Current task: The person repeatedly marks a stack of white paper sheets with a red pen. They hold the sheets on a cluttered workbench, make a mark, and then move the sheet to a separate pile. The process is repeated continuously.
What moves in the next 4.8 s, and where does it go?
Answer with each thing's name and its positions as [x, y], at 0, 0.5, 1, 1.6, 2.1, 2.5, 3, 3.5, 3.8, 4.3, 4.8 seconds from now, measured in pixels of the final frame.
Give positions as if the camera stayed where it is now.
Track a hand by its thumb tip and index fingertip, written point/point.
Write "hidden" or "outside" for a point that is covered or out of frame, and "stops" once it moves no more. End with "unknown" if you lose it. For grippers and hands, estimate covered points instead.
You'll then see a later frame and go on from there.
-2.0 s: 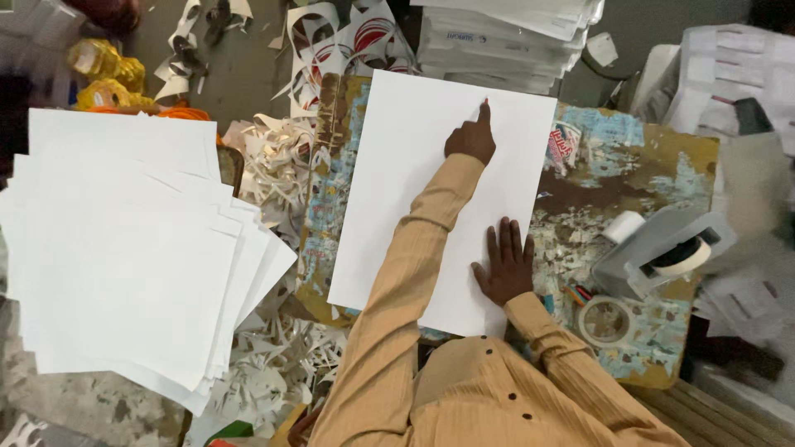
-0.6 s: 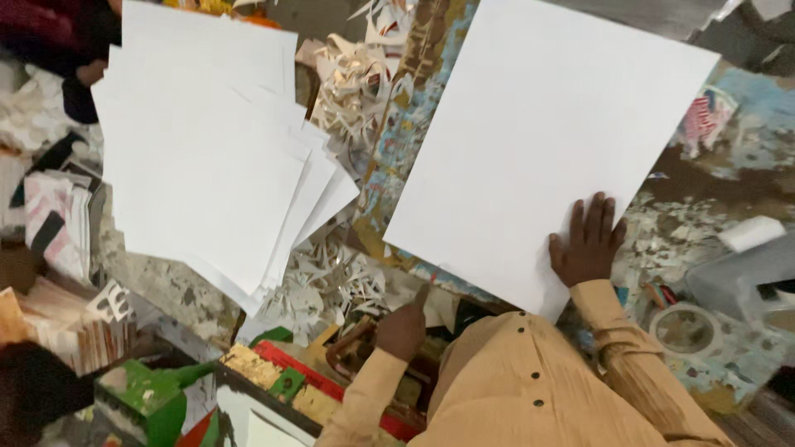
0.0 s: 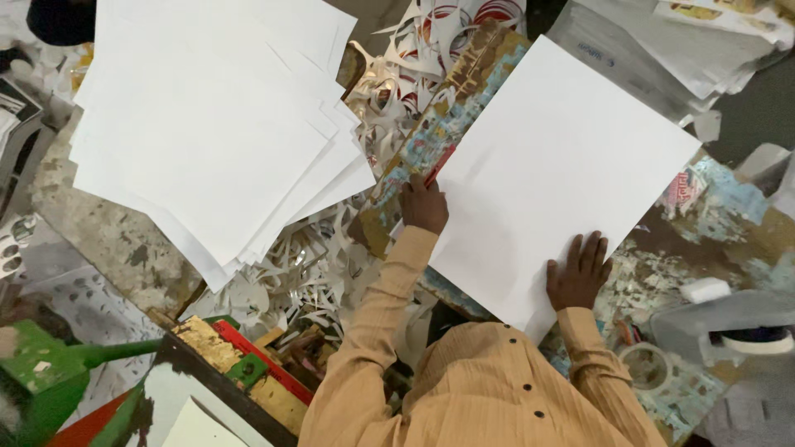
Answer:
red pen: [439, 166] [265, 154] [162, 239] [389, 171] [655, 107] [503, 274] [574, 100] [480, 212] [387, 276] [429, 164] [252, 161]
white paper sheet: [550, 186] [437, 105] [224, 157] [213, 120] stops
white paper sheet: hidden [558, 196] [558, 196] [558, 196] [558, 196] [558, 196] [558, 196] [558, 196] [558, 196] [560, 193] [398, 116]
left hand: [444, 193]/[432, 179] [306, 167]/[302, 173] [205, 224]/[196, 236] [390, 188]/[379, 171] [635, 137]/[653, 103] [477, 308]/[493, 273] [553, 135]/[565, 103] [460, 244]/[476, 211] [390, 307]/[399, 278] [443, 206]/[433, 188] [295, 176]/[292, 178]
right hand: [550, 261]/[580, 235] [554, 271]/[588, 242] [543, 274]/[570, 249] [562, 269]/[592, 244] [575, 265]/[609, 238] [570, 262]/[602, 234] [566, 266]/[597, 240] [559, 265]/[586, 240] [552, 268]/[578, 241] [558, 263]/[585, 237] [558, 267]/[591, 241]

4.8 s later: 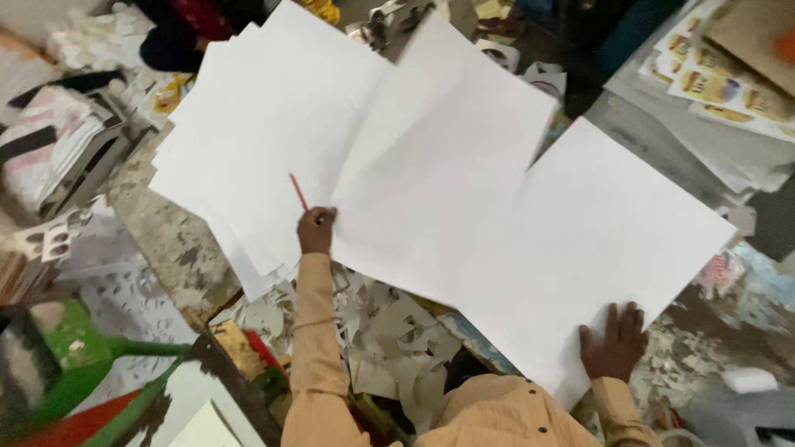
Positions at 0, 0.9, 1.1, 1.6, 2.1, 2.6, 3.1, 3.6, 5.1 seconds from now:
red pen: [299, 194] [403, 267] [404, 266] [417, 265] [395, 246] [198, 251] [219, 241] [454, 258] [429, 253]
white paper sheet: [435, 168] [541, 248] [543, 242] [543, 247] [530, 241] [298, 164] [282, 166] stops
white paper sheet: hidden hidden hidden hidden hidden [515, 265] [576, 258] [602, 267] [593, 255]
left hand: [336, 211]/[332, 213] [433, 290]/[427, 289] [436, 289]/[429, 285] [446, 290]/[434, 275] [429, 272]/[421, 273] [234, 236]/[231, 242] [262, 232]/[250, 230] [456, 320]/[455, 264] [442, 298]/[449, 276]
right hand: [581, 326]/[617, 303] [635, 339]/[601, 331] [601, 361]/[602, 373] [588, 362]/[604, 388] [580, 354]/[588, 374] [577, 360]/[582, 367] [611, 382]/[611, 390] [606, 393]/[612, 414] [629, 321]/[636, 333]

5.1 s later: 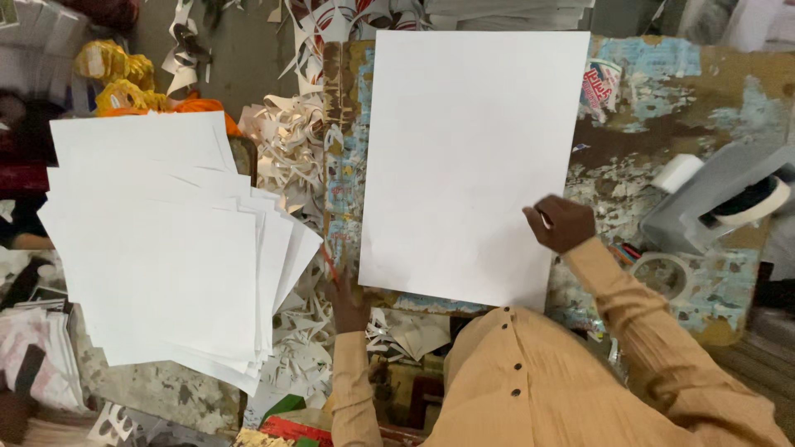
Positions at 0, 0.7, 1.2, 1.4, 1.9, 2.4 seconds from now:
red pen: [330, 263] [497, 54] [437, 326] [417, 195] [419, 107] [337, 315]
left hand: [373, 289]/[361, 271] [496, 104]/[488, 57] [433, 357]/[425, 321] [421, 236]/[408, 207] [425, 148]/[416, 113] [360, 342]/[353, 327]
right hand: [527, 207]/[540, 213] [522, 146]/[531, 106] [505, 142]/[513, 103] [504, 152]/[508, 113] [513, 140]/[514, 101] [508, 145]/[509, 112]

